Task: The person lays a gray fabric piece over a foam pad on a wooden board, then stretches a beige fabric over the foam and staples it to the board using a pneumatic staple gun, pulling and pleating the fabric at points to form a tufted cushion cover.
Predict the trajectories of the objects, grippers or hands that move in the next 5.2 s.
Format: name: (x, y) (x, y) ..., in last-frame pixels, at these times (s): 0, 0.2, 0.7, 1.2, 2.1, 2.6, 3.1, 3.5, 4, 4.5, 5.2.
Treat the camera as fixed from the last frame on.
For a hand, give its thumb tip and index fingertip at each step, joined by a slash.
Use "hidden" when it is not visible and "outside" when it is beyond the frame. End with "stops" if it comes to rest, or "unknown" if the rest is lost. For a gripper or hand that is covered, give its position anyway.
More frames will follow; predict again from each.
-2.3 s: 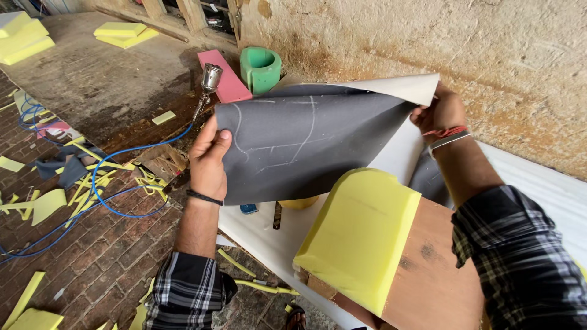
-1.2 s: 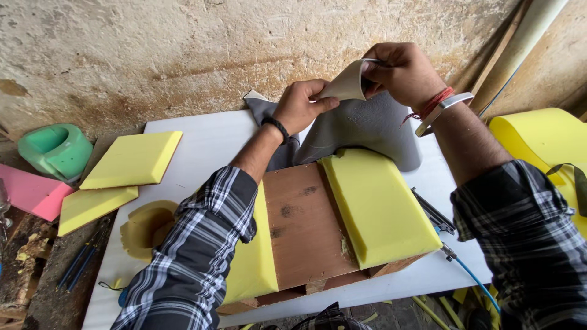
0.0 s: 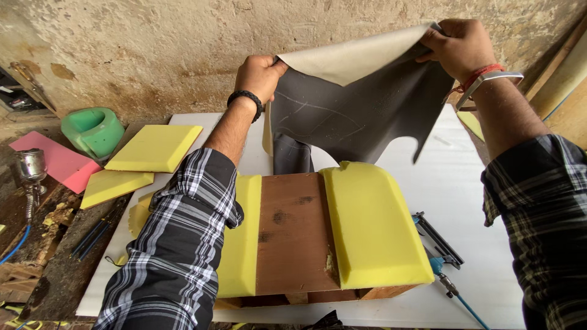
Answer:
gray and beige upholstery fabric sheet: (353, 101) (358, 101) (333, 89) (267, 97) (160, 101) (76, 127) (85, 152) (195, 164) (221, 142) (177, 126) (190, 126)
left hand: (287, 62)/(286, 72) (295, 56)/(293, 71) (266, 28)/(256, 37) (187, 38)/(179, 43) (29, 56)/(19, 63) outside outside (192, 139)/(188, 140) (199, 212)/(193, 208) (107, 144)/(82, 143) (91, 115)/(90, 115)
right hand: (422, 30)/(422, 33) (432, 27)/(429, 34) (413, 9)/(400, 18) (332, 16)/(323, 26) outside/(200, 4) (122, 29)/(124, 39) (141, 53)/(135, 63) (223, 101)/(206, 82) (221, 92)/(216, 90) (236, 41)/(235, 41) (268, 59)/(265, 58)

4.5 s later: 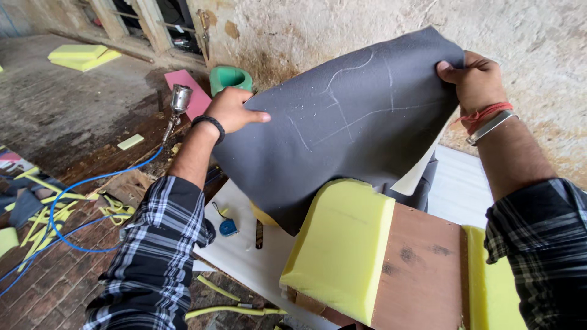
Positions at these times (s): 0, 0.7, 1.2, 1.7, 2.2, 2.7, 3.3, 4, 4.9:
gray and beige upholstery fabric sheet: (335, 124) (344, 128) (348, 133) (350, 136) (354, 148) (375, 146) (385, 158) (421, 107) (375, 188)
left hand: (269, 117)/(249, 108) (268, 87)/(264, 86) (277, 85)/(275, 81) (281, 85)/(280, 80) (289, 101)/(287, 97) (293, 100)/(292, 96) (304, 119)/(306, 113) (324, 50)/(323, 42) (326, 148)/(324, 143)
right hand: (440, 62)/(437, 61) (456, 88)/(453, 87) (465, 101)/(466, 108) (468, 108)/(467, 114) (476, 133)/(470, 136) (517, 143)/(508, 147) (534, 193)/(524, 199) outside (443, 212)/(447, 211)

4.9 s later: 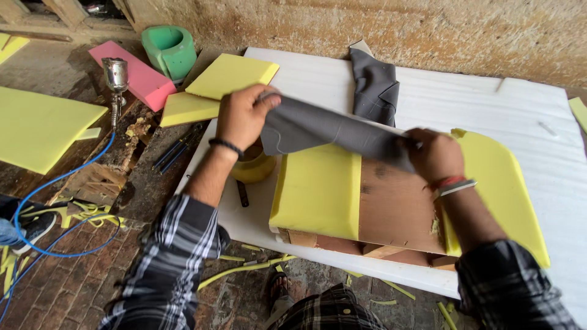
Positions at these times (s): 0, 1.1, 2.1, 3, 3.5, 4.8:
gray and beige upholstery fabric sheet: (335, 131) (378, 68) (536, 115) (490, 206) (459, 202) (461, 225)
left hand: (278, 101)/(275, 96) outside (460, 67)/(455, 67) (425, 258)/(430, 247) (400, 246)/(402, 244) (440, 138)/(434, 142)
right hand: (399, 140)/(403, 138) (476, 31)/(478, 6) outside outside (544, 275)/(531, 262) (457, 194)/(457, 162)

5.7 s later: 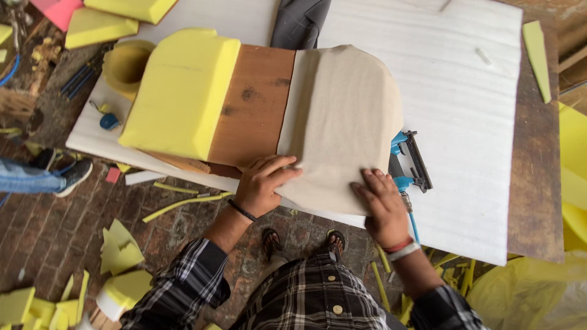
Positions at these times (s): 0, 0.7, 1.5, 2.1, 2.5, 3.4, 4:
gray and beige upholstery fabric sheet: (341, 124) (355, 91) (355, 96) (355, 96) (355, 96) (355, 96) (371, 106)
left hand: (277, 178)/(296, 173) (309, 46)/(298, 38) (138, 106)/(141, 105) (174, 79)/(176, 81) (184, 83)/(180, 85) (295, 127)/(300, 114) (369, 70)/(370, 64)
right hand: (374, 197)/(357, 182) (407, 82)/(408, 80) (254, 118)/(238, 94) (166, 115)/(164, 90) (171, 115)/(172, 100) (302, 137)/(301, 129) (416, 60)/(408, 60)

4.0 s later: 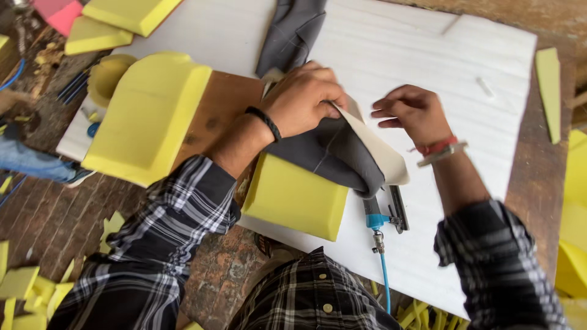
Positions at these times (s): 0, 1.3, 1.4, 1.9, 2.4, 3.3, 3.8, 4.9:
gray and beige upholstery fabric sheet: (339, 148) (332, 122) (331, 122) (330, 121) (333, 148) (319, 124) (334, 159) (339, 156)
left hand: (336, 114)/(337, 109) (326, 145)/(325, 136) (326, 143)/(322, 136) (321, 146)/(317, 144) (323, 159)/(320, 152) (298, 184)/(291, 182) (310, 211)/(307, 203) (314, 203)/(324, 216)
right hand: (394, 103)/(386, 102) (330, 123)/(320, 115) (329, 124)/(319, 115) (328, 128)/(317, 116) (330, 176)/(308, 149) (305, 187)/(297, 177) (320, 220)/(309, 221) (313, 218)/(308, 225)

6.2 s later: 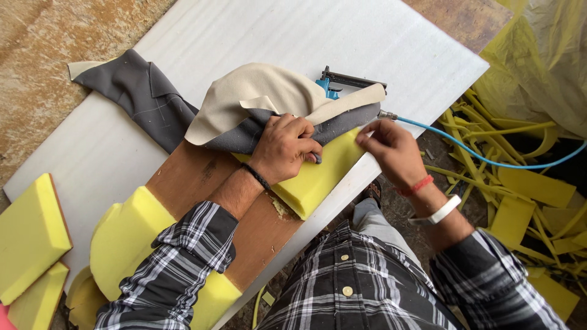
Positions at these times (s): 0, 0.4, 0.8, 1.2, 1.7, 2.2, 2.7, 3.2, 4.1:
gray and beige upholstery fabric sheet: (275, 105) (257, 102) (260, 101) (260, 98) (273, 93) (280, 91) (281, 91) (286, 93) (285, 96)
blue pneumatic staple gun: (347, 84) (347, 84) (325, 73) (352, 100) (407, 156) (415, 148) (422, 139) (407, 135) (405, 135)
left hand: (316, 157)/(316, 157) (311, 154)/(314, 154) (307, 149)/(311, 147) (313, 152)/(312, 145) (334, 141)/(337, 140) (349, 135)/(353, 136) (352, 144)/(353, 143) (355, 142)/(356, 136) (348, 149)/(356, 140)
right hand: (355, 143)/(361, 135) (317, 92)/(306, 75) (339, 110)/(338, 95) (346, 111)/(348, 97) (400, 188)/(406, 170) (404, 180)/(419, 187) (410, 167)/(428, 185) (398, 169)/(419, 181) (398, 171)/(419, 182)

